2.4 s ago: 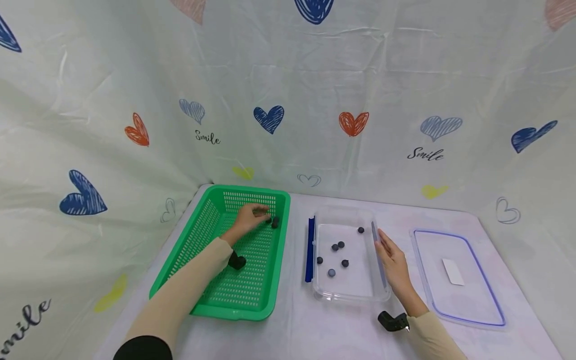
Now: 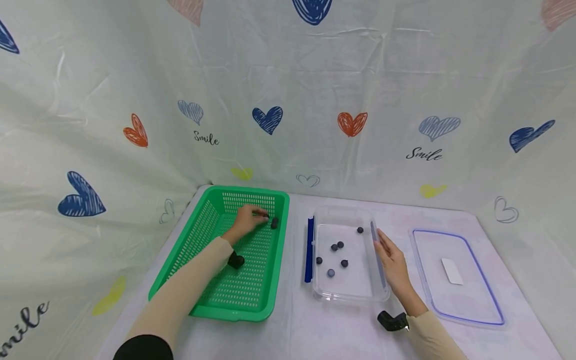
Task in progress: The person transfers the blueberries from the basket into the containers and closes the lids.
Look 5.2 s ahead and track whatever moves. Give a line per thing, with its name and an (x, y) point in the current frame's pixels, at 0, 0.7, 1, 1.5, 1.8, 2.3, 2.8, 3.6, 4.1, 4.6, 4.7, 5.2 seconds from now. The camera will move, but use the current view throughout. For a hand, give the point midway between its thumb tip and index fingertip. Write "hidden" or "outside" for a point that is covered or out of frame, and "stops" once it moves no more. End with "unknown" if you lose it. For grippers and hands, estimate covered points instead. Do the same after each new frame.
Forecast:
blueberry: (269, 218) (271, 213) (274, 210) (285, 208) (295, 206) (311, 207) (322, 211) (322, 248) stops
left hand: (264, 217) (267, 213) (269, 211) (281, 209) (292, 208) (309, 209) (320, 212) (330, 219) (324, 213) (309, 205) (306, 203) (289, 200)

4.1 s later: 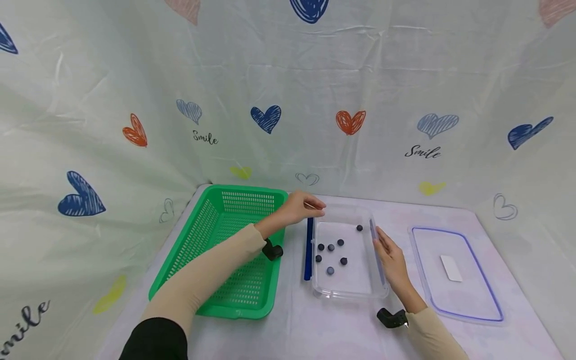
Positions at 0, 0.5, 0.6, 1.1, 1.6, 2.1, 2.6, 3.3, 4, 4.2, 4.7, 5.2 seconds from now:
blueberry: (273, 224) (273, 224) (273, 224) (273, 224) (273, 224) (273, 224) (273, 224) (273, 223) (273, 223) (272, 223) (268, 219) (265, 215)
left hand: (323, 212) (307, 203) (305, 202) (288, 198) (274, 204) (270, 214) (269, 221) (270, 224) (269, 225) (268, 226) (262, 220) (259, 216)

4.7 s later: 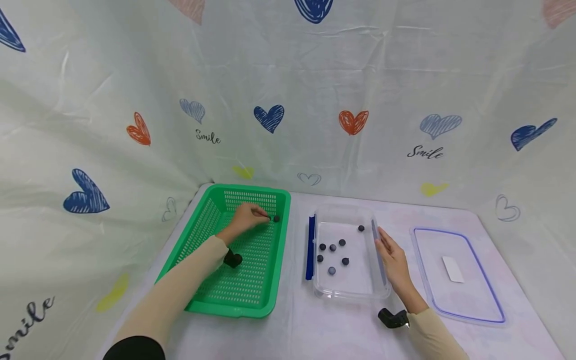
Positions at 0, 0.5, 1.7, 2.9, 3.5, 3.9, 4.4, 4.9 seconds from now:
blueberry: (270, 218) (267, 214) (286, 209) (319, 210) (333, 219) (337, 224) (347, 250) (347, 250)
left hand: (264, 220) (261, 215) (282, 211) (314, 212) (328, 220) (333, 225) (334, 225) (323, 215)

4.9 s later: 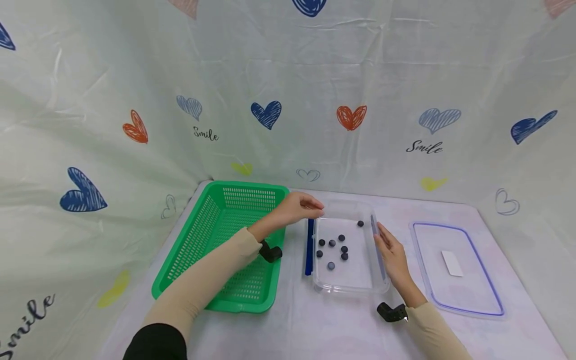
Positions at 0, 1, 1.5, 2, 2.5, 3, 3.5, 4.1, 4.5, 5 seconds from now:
left hand: (321, 212) (278, 194) (270, 201) (268, 205) (270, 211) (272, 213) (272, 214) (271, 213) (268, 210) (267, 209)

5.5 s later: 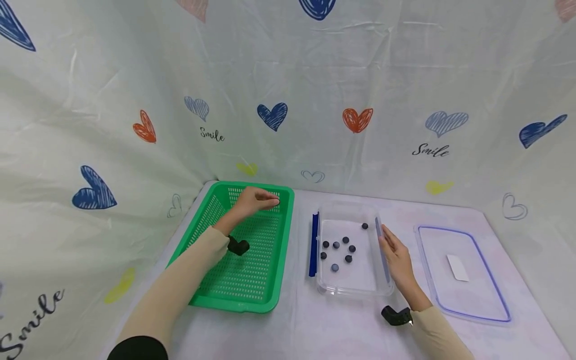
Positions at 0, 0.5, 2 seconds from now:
blueberry: (278, 200) (294, 201) (331, 211)
left hand: (274, 202) (290, 202) (330, 210)

